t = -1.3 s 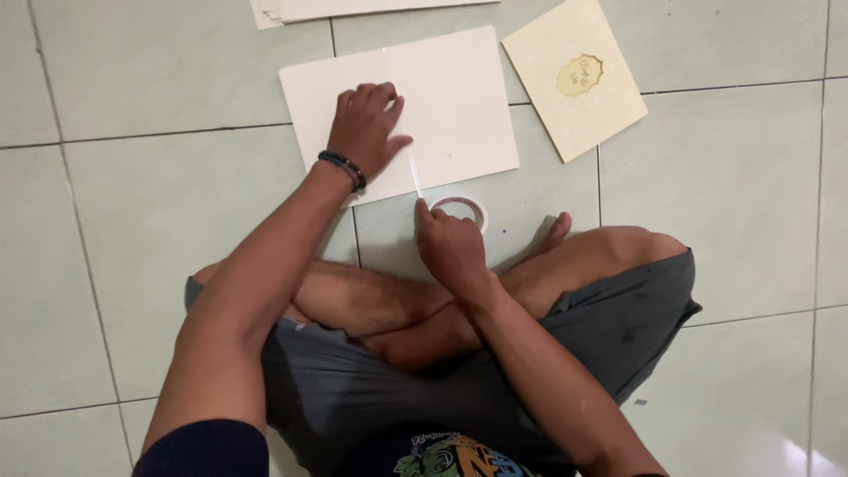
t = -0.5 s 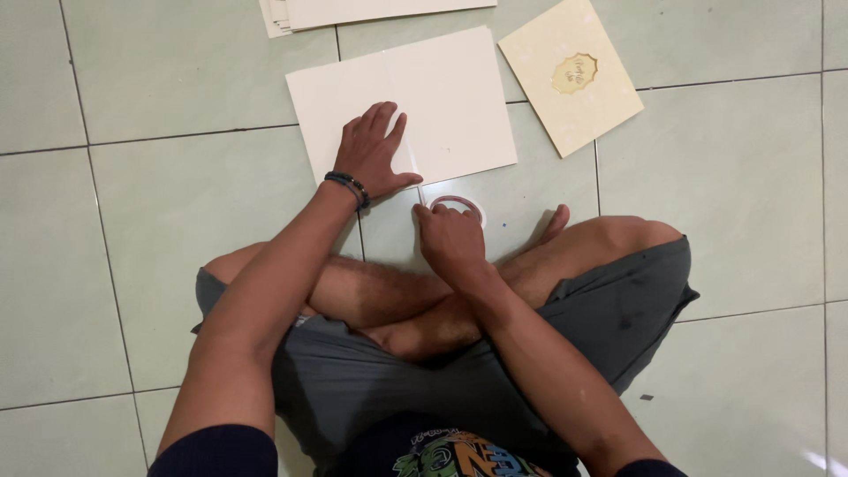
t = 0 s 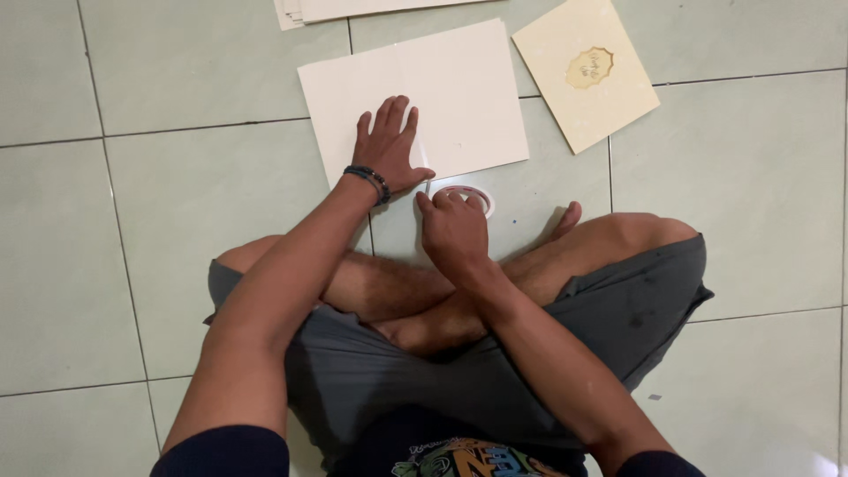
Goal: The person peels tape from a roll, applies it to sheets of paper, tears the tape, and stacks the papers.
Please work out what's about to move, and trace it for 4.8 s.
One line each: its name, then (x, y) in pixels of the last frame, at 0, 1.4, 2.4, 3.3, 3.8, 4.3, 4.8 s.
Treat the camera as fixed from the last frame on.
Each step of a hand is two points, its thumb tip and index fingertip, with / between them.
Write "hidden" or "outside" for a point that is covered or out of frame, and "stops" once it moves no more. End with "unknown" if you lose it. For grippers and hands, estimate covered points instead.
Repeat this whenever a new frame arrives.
white tape roll: (464, 207) (444, 239) (440, 161) (429, 157) (427, 158) (431, 152) (430, 149)
cream paper sheet: (415, 107) hidden outside stops
right hand: (430, 212)/(420, 196) (405, 249)/(398, 251) (436, 180)/(439, 134) (429, 177)/(428, 136) (432, 176)/(429, 139) (432, 171)/(431, 131) (429, 170)/(427, 132)

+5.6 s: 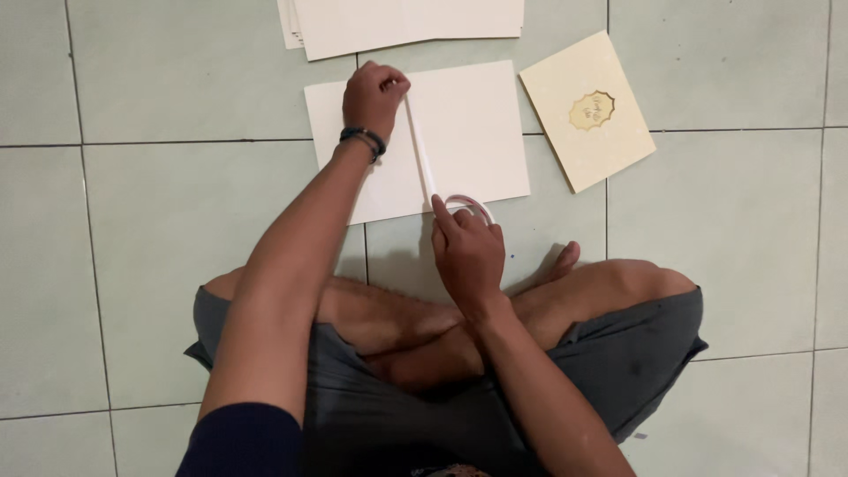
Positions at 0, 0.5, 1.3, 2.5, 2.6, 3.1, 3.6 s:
white tape roll: (466, 217) (466, 225) (466, 226) (466, 225) (465, 226) (466, 225) (467, 249)
left hand: (400, 86)/(405, 89) (400, 79)/(407, 83) (403, 79)/(405, 77) (420, 130)/(408, 85) (420, 138)/(409, 91) (428, 190)/(421, 151) (430, 210)/(421, 144)
right hand: (443, 222)/(434, 199) (438, 232)/(432, 205) (438, 235)/(430, 208) (437, 234)/(431, 208) (438, 235)/(431, 208) (433, 234)/(431, 207) (455, 255)/(448, 223)

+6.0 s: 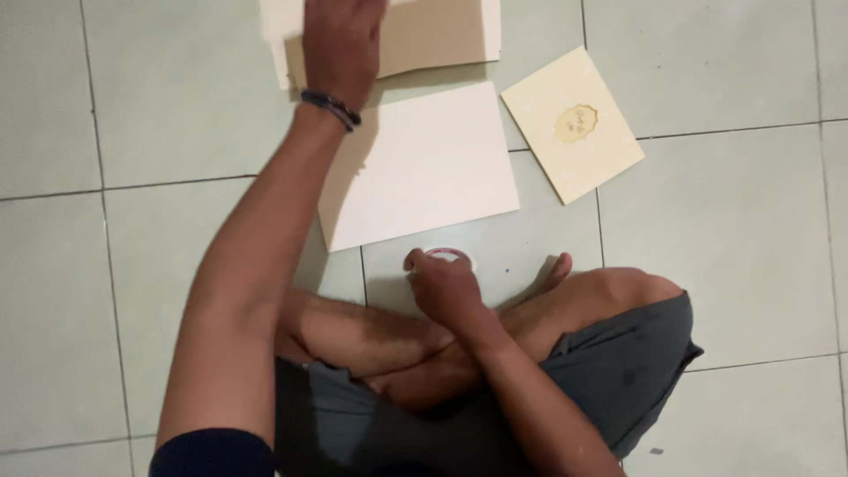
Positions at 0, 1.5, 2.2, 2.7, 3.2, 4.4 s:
white tape roll: (448, 264) (425, 211) (460, 243) (459, 252) stops
right hand: (418, 274)/(412, 268) (416, 237)/(413, 203) (438, 254)/(428, 231) (437, 264)/(428, 236) stops

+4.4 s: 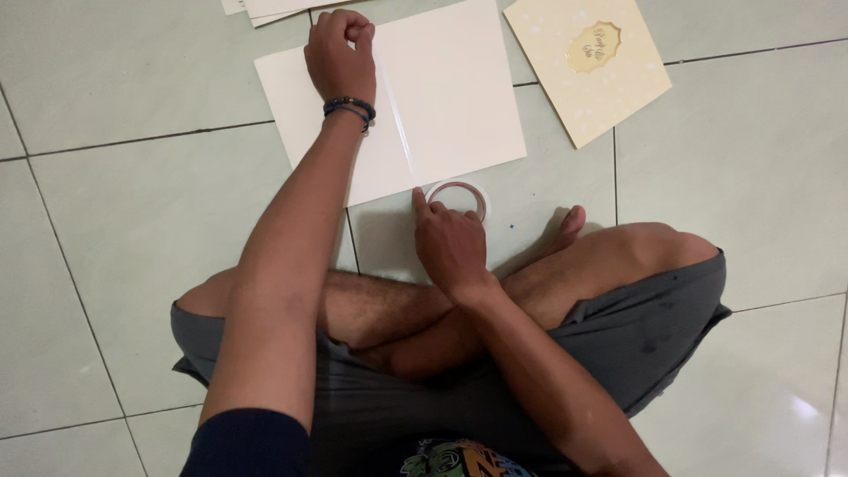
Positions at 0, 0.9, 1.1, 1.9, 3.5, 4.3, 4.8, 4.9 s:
white tape roll: (456, 204) (456, 207) (455, 211) (451, 218) (421, 225) (429, 172) (421, 171) (420, 171)
cream paper sheet: (392, 99) (392, 99) (392, 99) (392, 99) outside outside stops
left hand: (360, 31)/(366, 33) (412, 164)/(396, 113) (419, 184)/(402, 124) (419, 185)/(403, 124) outside (386, 132)/(392, 122) (395, 141)/(400, 137) (397, 146)/(399, 136)
right hand: (435, 224)/(421, 189) (421, 223)/(417, 195) (424, 231)/(414, 197) (420, 236)/(408, 209) (396, 256)/(377, 240) (424, 204)/(425, 171) (416, 204)/(413, 173) (415, 204)/(413, 173)

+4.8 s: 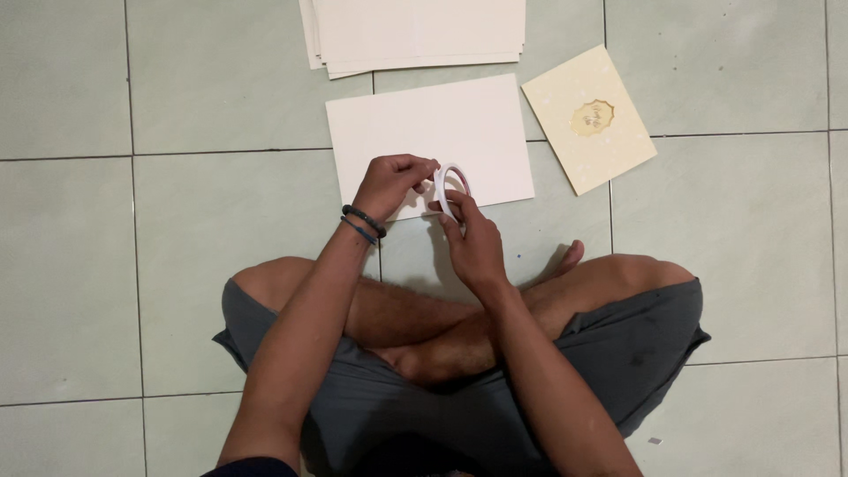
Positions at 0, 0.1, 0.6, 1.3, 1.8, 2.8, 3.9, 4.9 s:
white tape roll: (452, 191) (451, 191) (457, 213) (474, 239) (476, 238) (476, 240) (471, 245) (450, 257)
left hand: (433, 167)/(436, 166) (434, 172)/(436, 166) (427, 143)/(426, 140) (414, 93)/(420, 99) (411, 93)/(419, 97) (433, 149)/(421, 98) (443, 212)/(430, 142) (448, 218)/(438, 161)
right hand: (445, 216)/(445, 193) (444, 216)/(445, 193) (455, 214)/(455, 194) (451, 246)/(444, 219) (454, 248)/(446, 220) (456, 251)/(445, 221) (444, 261)/(438, 230) (419, 282)/(414, 259)

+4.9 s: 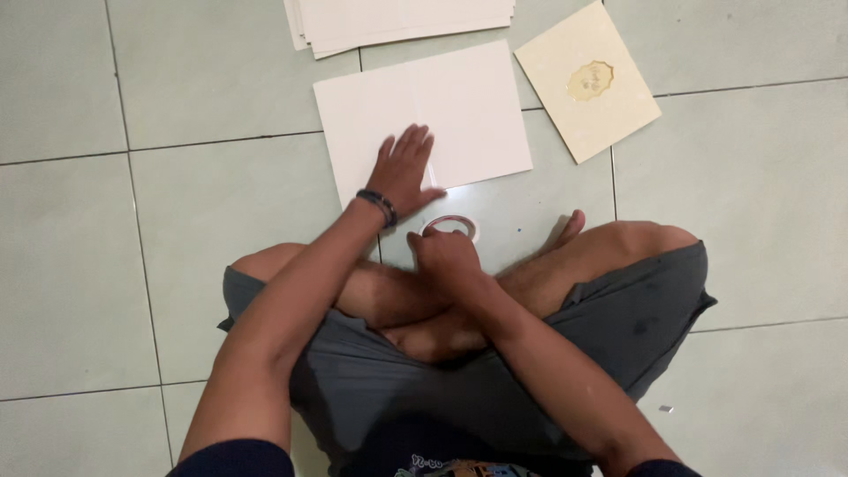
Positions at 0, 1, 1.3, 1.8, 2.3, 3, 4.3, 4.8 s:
white tape roll: (449, 235) (437, 237) (437, 233) (427, 190) (440, 169) (452, 182) (473, 210) (472, 212)
cream paper sheet: (423, 123) (414, 3) outside outside stops
right hand: (419, 261)/(413, 239) (409, 254)/(407, 250) (412, 254)/(408, 246) (429, 206)/(429, 165) (430, 189)/(433, 152) (442, 190)/(439, 166) (455, 217)/(446, 193) (456, 224)/(445, 196)

